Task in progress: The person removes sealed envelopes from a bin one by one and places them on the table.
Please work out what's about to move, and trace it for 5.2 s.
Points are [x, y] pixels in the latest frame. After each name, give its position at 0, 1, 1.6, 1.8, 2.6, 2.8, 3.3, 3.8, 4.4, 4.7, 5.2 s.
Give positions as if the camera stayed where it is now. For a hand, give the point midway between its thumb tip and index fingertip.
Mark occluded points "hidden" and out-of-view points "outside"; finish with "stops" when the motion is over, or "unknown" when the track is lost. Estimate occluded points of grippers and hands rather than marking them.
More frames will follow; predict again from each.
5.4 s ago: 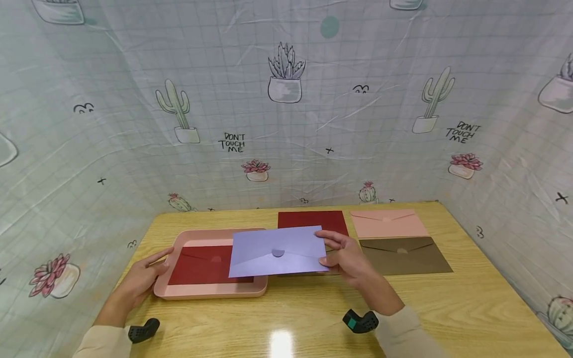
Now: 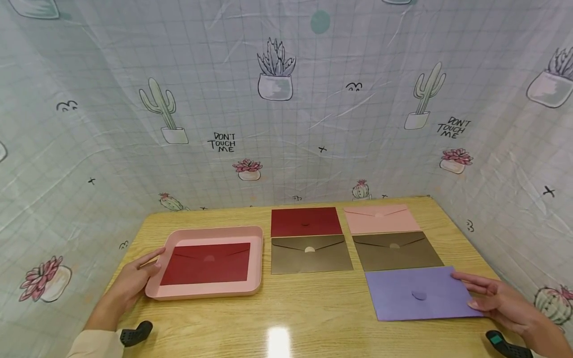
right hand: [462, 289] [458, 289] [456, 287] [456, 287] [459, 288] [459, 288] [457, 284] [425, 273] [382, 264] [368, 262] [338, 257]

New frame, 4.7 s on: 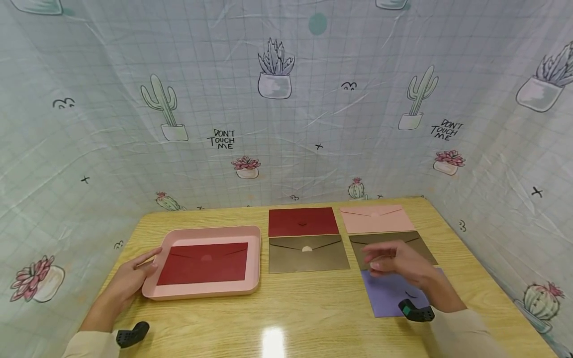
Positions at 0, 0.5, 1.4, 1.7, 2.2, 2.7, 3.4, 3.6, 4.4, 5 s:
right hand: [365, 259] [335, 254] [275, 257] [261, 256] [243, 251] [235, 240] [243, 231] [244, 232] [238, 244] [229, 245]

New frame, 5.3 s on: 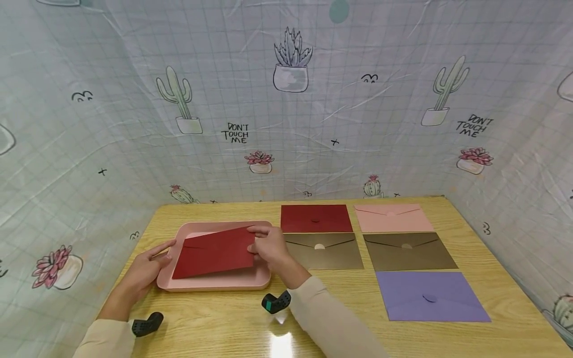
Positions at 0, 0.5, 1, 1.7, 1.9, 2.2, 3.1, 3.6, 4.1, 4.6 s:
red envelope: [216, 252] [226, 245] [238, 244] [255, 250] [259, 252] [267, 256] [292, 265] [302, 270] [312, 276] [322, 283]
right hand: [245, 240] [259, 233] [274, 231] [293, 238] [299, 240] [306, 243] [329, 254] [340, 258] [349, 264] [359, 272]

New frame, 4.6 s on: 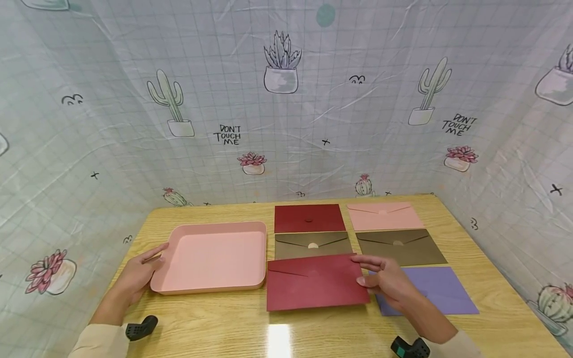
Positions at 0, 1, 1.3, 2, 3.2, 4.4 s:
red envelope: [316, 281] [323, 291] [322, 292] [321, 293] [320, 293] hidden
right hand: [352, 270] [358, 281] [357, 282] stops

